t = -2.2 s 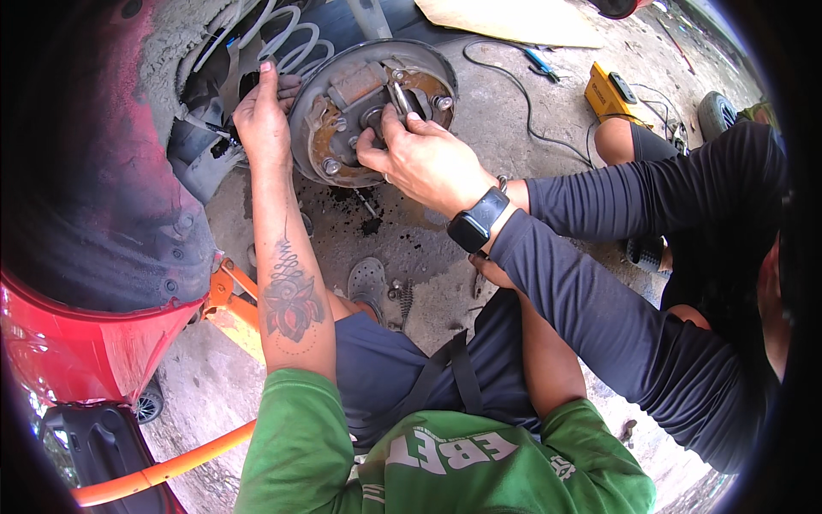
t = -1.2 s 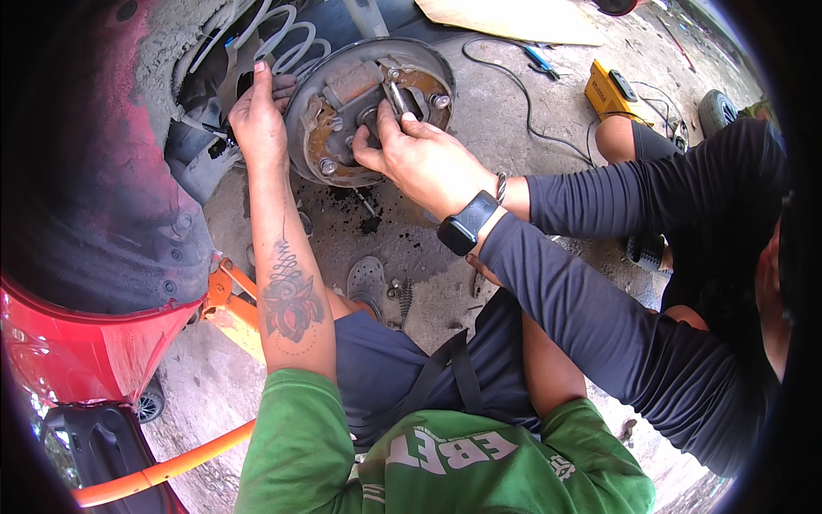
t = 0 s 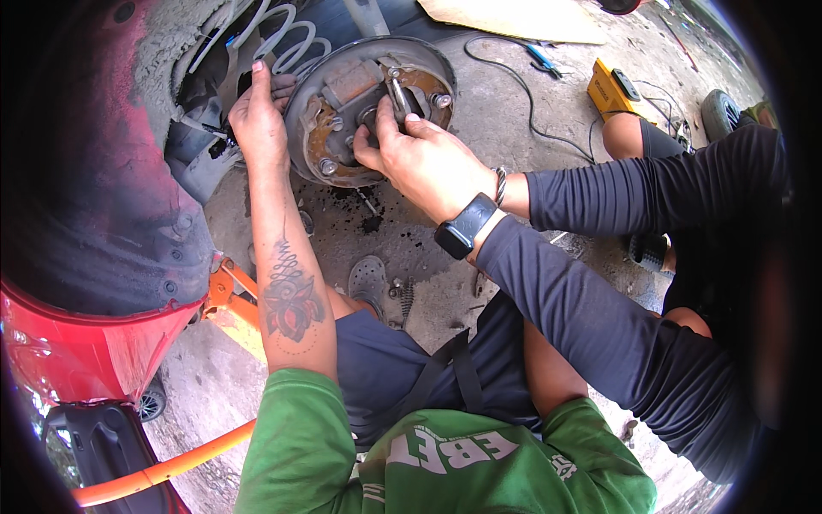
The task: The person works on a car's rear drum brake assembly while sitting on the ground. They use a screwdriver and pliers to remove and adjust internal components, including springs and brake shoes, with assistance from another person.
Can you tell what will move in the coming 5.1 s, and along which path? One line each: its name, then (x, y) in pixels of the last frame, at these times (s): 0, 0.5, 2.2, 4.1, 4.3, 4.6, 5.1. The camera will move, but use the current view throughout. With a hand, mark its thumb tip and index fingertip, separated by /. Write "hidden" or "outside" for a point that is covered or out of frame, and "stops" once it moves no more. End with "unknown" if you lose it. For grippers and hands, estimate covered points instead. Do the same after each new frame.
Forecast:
small dark flat piece: hidden hidden (481, 247) hidden (514, 274) hidden hidden
right hand: (408, 123)/(378, 122) (410, 120)/(380, 119) (465, 245)/(463, 233) (514, 334)/(516, 330) (510, 277)/(512, 270) (496, 86)/(490, 78) (432, 40)/(412, 45)

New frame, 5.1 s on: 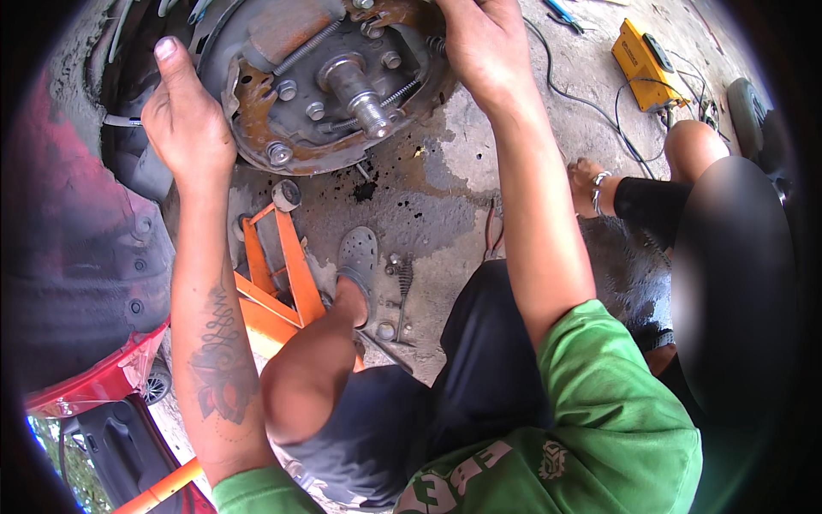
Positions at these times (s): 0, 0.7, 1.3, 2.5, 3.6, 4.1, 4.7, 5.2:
left hand: (166, 39)/(193, 109) (180, 23)/(217, 66) (192, 22)/(223, 63) (191, 57)/(237, 51) stops
right hand: outside outside outside (441, 297)/(447, 275) (441, 295)/(448, 276) stops

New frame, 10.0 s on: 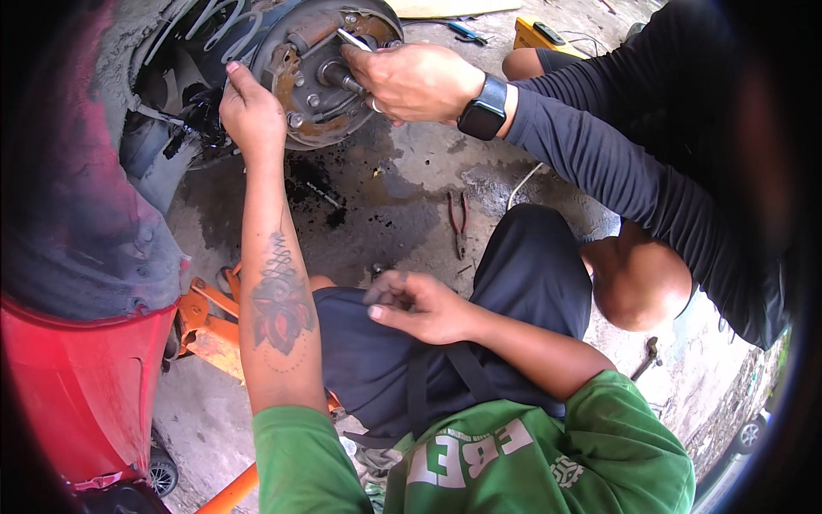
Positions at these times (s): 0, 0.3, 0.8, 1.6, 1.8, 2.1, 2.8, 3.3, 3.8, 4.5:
left hand: (234, 62)/(254, 74) (222, 80)/(243, 84) (173, 121)/(221, 115) (234, 47)/(255, 72) stops
right hand: (371, 310)/(366, 303) (267, 248)/(277, 260) (434, 224)/(434, 249) (396, 250)/(408, 260) (394, 249)/(406, 259) (393, 253)/(405, 260) (392, 261)/(411, 266) (391, 264)/(407, 267) stops

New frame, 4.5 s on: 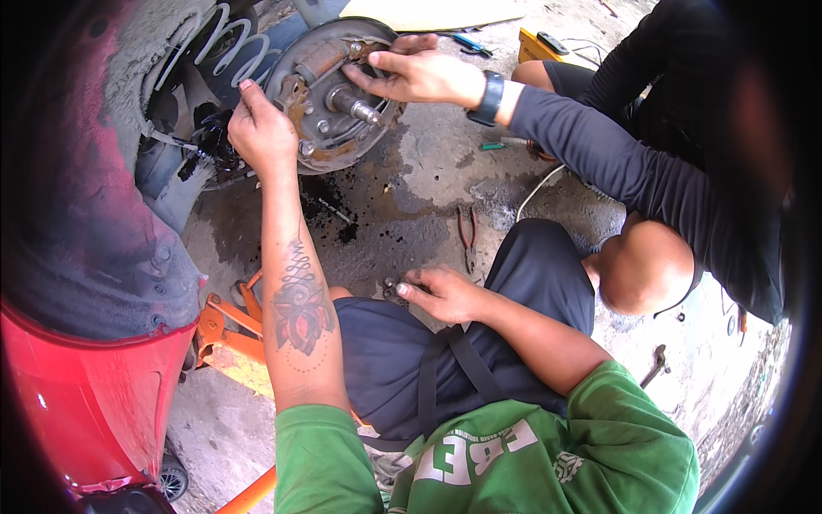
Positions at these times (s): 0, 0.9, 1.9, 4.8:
left hand: (245, 80)/(267, 98) (271, 84)/(279, 96) (275, 81)/(282, 98) unknown
right hand: (400, 290)/(414, 293) (383, 65)/(367, 64) (447, 111)/(449, 97) (491, 288)/(494, 283)

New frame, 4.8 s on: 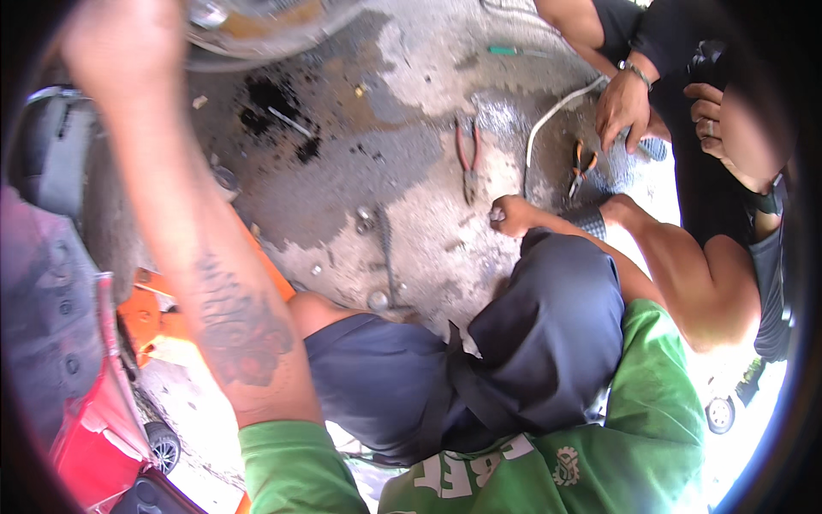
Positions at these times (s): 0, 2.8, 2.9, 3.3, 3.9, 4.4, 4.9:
silver brake adjuster lever: (485, 108) (485, 108) (485, 108) (485, 108) (482, 100) (473, 83) (464, 91)
small dark flat piece: hidden (433, 220) (459, 185) (502, 208) hidden hidden (507, 88)
right hand: (492, 223)/(494, 215) (434, 227)/(432, 220) (454, 194)/(457, 193) (496, 213)/(487, 184) (487, 116)/(485, 96) (471, 90)/(472, 88) (463, 56)/(460, 84)

